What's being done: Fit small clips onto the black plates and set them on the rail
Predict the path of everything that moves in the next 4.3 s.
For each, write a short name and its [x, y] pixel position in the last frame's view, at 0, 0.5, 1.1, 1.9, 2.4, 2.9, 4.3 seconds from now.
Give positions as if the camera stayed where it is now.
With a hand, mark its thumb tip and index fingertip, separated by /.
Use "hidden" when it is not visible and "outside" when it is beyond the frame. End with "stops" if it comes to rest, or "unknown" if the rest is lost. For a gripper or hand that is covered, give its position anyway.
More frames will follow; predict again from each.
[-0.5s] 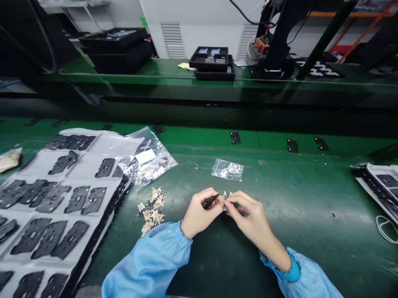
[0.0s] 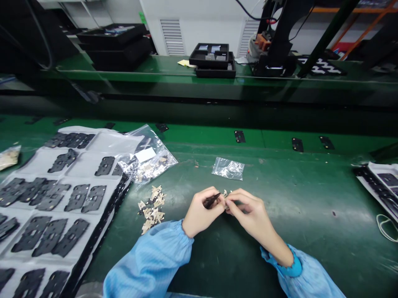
black plastic plate: [211, 200] [213, 203] [212, 203] [206, 193] [206, 194] [210, 198] [213, 201]
small black and gold clip: [225, 198] [224, 198] [225, 198] [221, 194] [222, 193] [227, 196] [234, 192]
left hand: [224, 202]/[224, 207] [222, 203]/[223, 208] [223, 203]/[223, 208] [217, 196]/[219, 195] [219, 195]/[220, 195] [225, 197]/[226, 198] [220, 198]/[223, 198]
right hand: [229, 203]/[224, 204] [230, 205]/[223, 206] [231, 203]/[225, 206] [237, 202]/[223, 201] [237, 199]/[228, 196] [229, 199]/[229, 199] [236, 193]/[236, 195]

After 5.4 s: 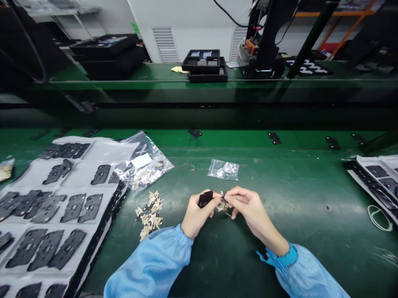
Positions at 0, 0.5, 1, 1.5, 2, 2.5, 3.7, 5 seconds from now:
black plastic plate: [205, 199] [202, 191] [208, 186] [207, 187] [208, 188] [212, 192] [213, 194] [213, 202]
left hand: [220, 197]/[222, 199] [206, 189]/[205, 185] [211, 190]/[208, 182] [211, 190]/[209, 183] [213, 190]/[210, 184] [216, 193]/[214, 185] [217, 194]/[216, 187] [218, 199]/[221, 197]
right hand: [227, 196]/[225, 198] [227, 198]/[221, 200] [228, 196]/[217, 198] [226, 195]/[217, 200] [229, 193]/[220, 197] [223, 200]/[222, 200] [223, 201]/[224, 203] [223, 203]/[222, 205]

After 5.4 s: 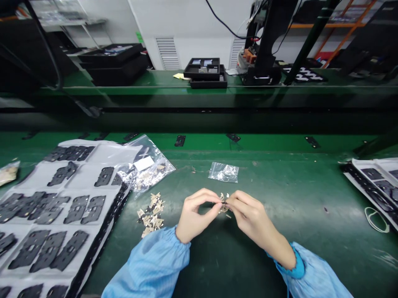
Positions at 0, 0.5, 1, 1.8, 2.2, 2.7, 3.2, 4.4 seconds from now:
black plastic plate: [218, 204] [219, 199] [213, 179] [226, 143] stops
black plastic plate: [233, 137] [233, 137] [233, 137] [245, 132] [220, 183] [183, 232] [110, 227] [123, 240]
small black and gold clip: hidden hidden hidden hidden hidden hidden [145, 211] [174, 219]
left hand: [221, 204]/[225, 204] [220, 205]/[225, 205] [215, 200]/[219, 180] [206, 191]/[213, 185] [202, 181]/[214, 187] [214, 220]/[221, 221] [140, 212]/[136, 214] [173, 216]/[172, 218]
right hand: [232, 204]/[222, 208] [237, 207]/[225, 205] [218, 177]/[215, 182] [242, 138]/[245, 135] [229, 178]/[222, 174] [220, 199]/[212, 190] [242, 192]/[238, 187] [216, 213]/[212, 211]

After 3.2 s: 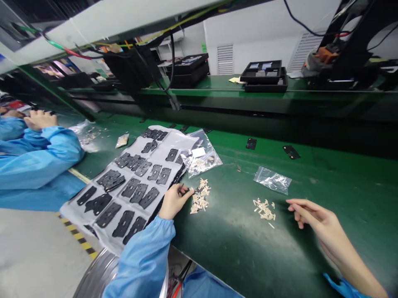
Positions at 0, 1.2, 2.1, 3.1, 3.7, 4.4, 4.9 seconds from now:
black plastic plate: [182, 191] [214, 200] [283, 195] [273, 193] [275, 196] [272, 196] [273, 202]
small black and gold clip: [195, 191] [224, 205] [276, 206] [269, 202] [273, 206] [271, 207] [281, 203]
left hand: [192, 190]/[188, 191] [224, 202]/[222, 204] [273, 208]/[272, 212] [266, 205]/[267, 207] [272, 207]/[272, 209] [265, 205]/[268, 210] [264, 207]/[265, 210]
right hand: [295, 206]/[289, 201] [267, 215]/[260, 212] [281, 209]/[280, 211] [282, 208]/[274, 208] [277, 208]/[274, 209] [276, 207]/[271, 208] [285, 203]/[284, 205]

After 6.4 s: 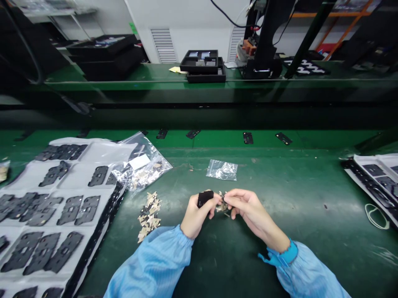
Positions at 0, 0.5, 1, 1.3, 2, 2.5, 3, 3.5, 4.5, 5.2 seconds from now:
black plastic plate: [205, 198] [204, 190] [208, 187] [207, 188] [208, 189] [209, 189] [209, 189] [211, 193] stops
left hand: [219, 197]/[221, 200] [207, 189]/[206, 186] [212, 189]/[210, 181] [213, 190]/[210, 181] [213, 190]/[211, 182] [212, 190]/[211, 182] [212, 191]/[211, 182] [214, 192]/[214, 184] stops
right hand: [226, 199]/[224, 199] [228, 197]/[222, 198] [227, 196]/[218, 198] [227, 196]/[218, 197] [228, 195]/[219, 195] [229, 194]/[220, 195] [227, 194]/[219, 195] [225, 197]/[221, 198] [223, 208]/[223, 205] [224, 201]/[223, 203]

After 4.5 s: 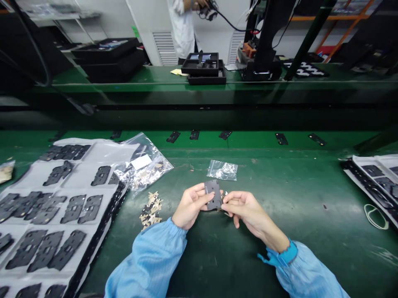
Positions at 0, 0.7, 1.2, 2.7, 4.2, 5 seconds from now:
black plastic plate: [213, 195] [214, 194] [214, 195] [220, 200] [219, 194] [188, 136]
left hand: [216, 193]/[218, 185] [215, 194]/[216, 183] [215, 196]/[215, 193] [219, 206]/[225, 204] [221, 197]/[218, 183] [190, 134]/[188, 132]
right hand: [223, 207]/[223, 204] [224, 201]/[223, 202] [225, 197]/[223, 193] [236, 206]/[224, 204] [230, 194]/[231, 196] [244, 171]/[241, 174]

